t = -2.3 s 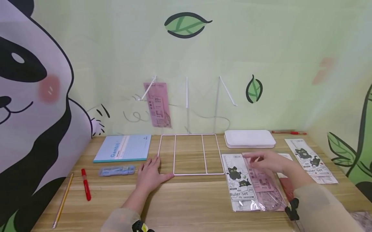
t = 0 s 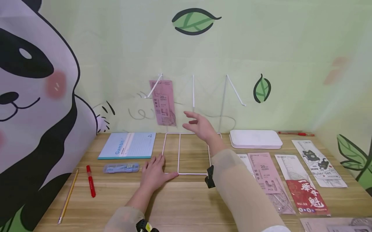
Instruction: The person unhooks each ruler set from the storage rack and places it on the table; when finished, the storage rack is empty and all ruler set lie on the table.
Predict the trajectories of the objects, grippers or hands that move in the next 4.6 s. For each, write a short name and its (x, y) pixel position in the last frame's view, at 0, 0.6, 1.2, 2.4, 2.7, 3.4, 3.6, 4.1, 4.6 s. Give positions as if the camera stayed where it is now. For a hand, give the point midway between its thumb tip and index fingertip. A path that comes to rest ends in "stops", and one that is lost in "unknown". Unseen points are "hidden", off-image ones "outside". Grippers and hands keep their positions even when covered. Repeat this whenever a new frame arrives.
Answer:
pink ruler set in clear sleeve: (163, 103) (163, 103) (164, 103) (159, 112) (158, 116) (162, 124) (158, 121) (158, 116) (164, 117)
right hand: (182, 118) (173, 99) (165, 91) (161, 97) (160, 100) (163, 105) (163, 106) (164, 99) (170, 98)

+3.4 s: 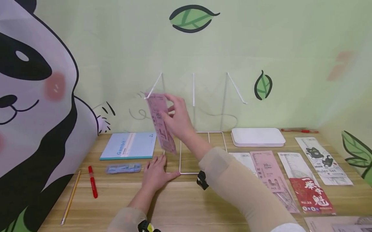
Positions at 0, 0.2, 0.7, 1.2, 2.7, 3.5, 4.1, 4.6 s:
pink ruler set in clear sleeve: (162, 123) (158, 120) (158, 116) (164, 116) (178, 120) (175, 127) (171, 134) (184, 159)
right hand: (162, 105) (163, 105) (164, 98) (170, 98) (168, 100) (165, 107) (160, 116) (169, 140)

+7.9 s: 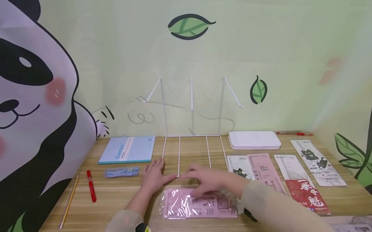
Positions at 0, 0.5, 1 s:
right hand: (182, 181) (200, 169) (215, 161)

